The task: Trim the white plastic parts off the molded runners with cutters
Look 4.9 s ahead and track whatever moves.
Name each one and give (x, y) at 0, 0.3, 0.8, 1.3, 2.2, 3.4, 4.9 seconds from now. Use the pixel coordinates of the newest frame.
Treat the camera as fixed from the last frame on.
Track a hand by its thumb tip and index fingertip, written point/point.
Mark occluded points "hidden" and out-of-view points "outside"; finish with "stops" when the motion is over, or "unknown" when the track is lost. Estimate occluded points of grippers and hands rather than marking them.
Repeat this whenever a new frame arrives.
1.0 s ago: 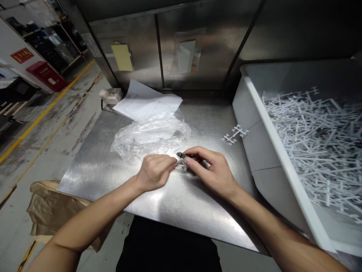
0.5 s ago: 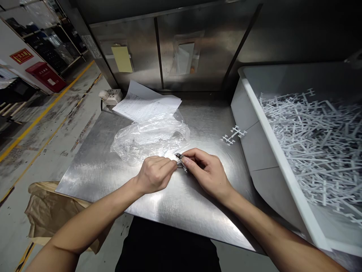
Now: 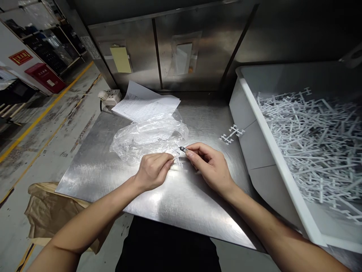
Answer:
small black cutters: (184, 150) (183, 150) (182, 152) (183, 153) (181, 156) (178, 155) (185, 146)
white plastic molded runner: (178, 159) (173, 153) (172, 152) (172, 153) (172, 151) (171, 152) (69, 175)
left hand: (171, 160)/(173, 164) (166, 156)/(168, 164) (166, 156)/(167, 165) (166, 156)/(165, 165) (165, 153)/(167, 158) (165, 155)/(168, 158) (68, 183)/(70, 178)
right hand: (186, 151)/(183, 153) (187, 152)/(184, 152) (185, 154)/(182, 153) (186, 155)/(182, 153) (184, 156)/(181, 155) (182, 155)/(179, 157) (187, 147)/(187, 145)

